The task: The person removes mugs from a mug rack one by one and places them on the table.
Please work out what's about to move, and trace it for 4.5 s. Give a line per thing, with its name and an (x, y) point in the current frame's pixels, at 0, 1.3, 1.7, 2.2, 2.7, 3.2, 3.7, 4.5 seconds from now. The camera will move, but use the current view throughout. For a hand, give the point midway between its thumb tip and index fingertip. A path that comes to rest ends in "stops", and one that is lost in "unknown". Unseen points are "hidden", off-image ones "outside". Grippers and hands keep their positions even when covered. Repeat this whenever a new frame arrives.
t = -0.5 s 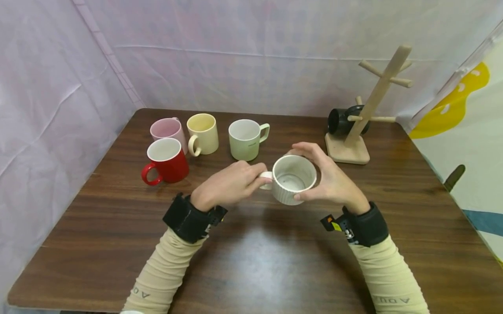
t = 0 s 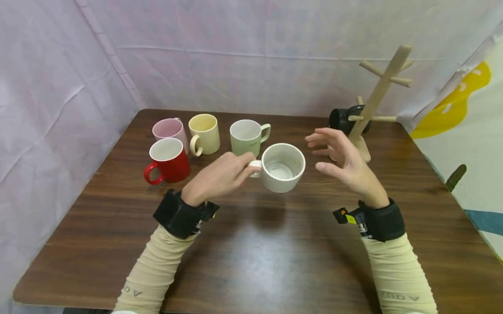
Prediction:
white ribbed mug: (282, 167) (255, 161) (246, 160) (239, 162) (226, 161) (222, 159) (218, 162) (214, 161)
left hand: (253, 172) (233, 169) (227, 170) (221, 173) (210, 173) (207, 171) (204, 171) (199, 173)
right hand: (313, 148) (314, 164) (312, 169) stops

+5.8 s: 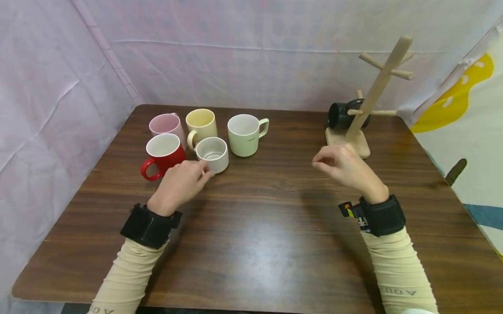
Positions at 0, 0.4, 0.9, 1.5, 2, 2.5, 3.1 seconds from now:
left hand: (208, 175) (215, 189) stops
right hand: (310, 165) (310, 166) (316, 164) (335, 150) (352, 141) (362, 134) (371, 121)

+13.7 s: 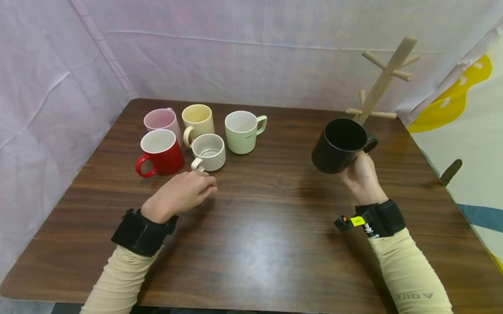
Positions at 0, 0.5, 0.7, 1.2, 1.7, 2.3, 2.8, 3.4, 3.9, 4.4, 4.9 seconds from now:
black mug: hidden hidden hidden (307, 160) (299, 165) (293, 169) (285, 173) (278, 175) (274, 176) (271, 176) (269, 175)
left hand: (213, 191) (214, 189) (215, 189) (217, 188) (220, 188) (230, 179) (249, 178) (261, 177) (269, 178) stops

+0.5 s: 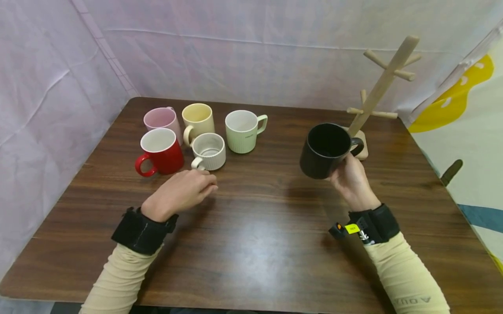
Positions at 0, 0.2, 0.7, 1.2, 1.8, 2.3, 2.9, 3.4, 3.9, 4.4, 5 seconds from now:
black mug: hidden hidden (308, 160) (299, 165) (294, 169) (286, 173) (279, 175) (275, 176) (272, 176) (270, 174) (263, 168)
left hand: (214, 189) (215, 189) (217, 187) (220, 187) (230, 178) (250, 178) (262, 177) (269, 178) (270, 176) (267, 176) (262, 169)

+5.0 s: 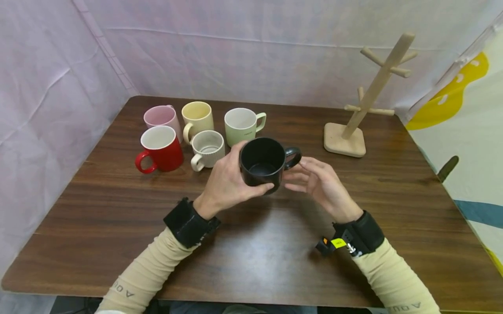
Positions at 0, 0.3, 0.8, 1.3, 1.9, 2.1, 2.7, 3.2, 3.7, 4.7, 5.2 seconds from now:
black mug: (262, 165) (257, 161) (255, 157) (255, 155) (254, 154) (255, 154) (255, 152) (257, 155) (255, 154) stops
left hand: (260, 165) (256, 162) (253, 158) (252, 155) (252, 154) (252, 154) (251, 152) (253, 155) (251, 155) (247, 158) (247, 158)
right hand: (294, 161) (306, 154) (304, 159) (304, 159) (307, 160) stops

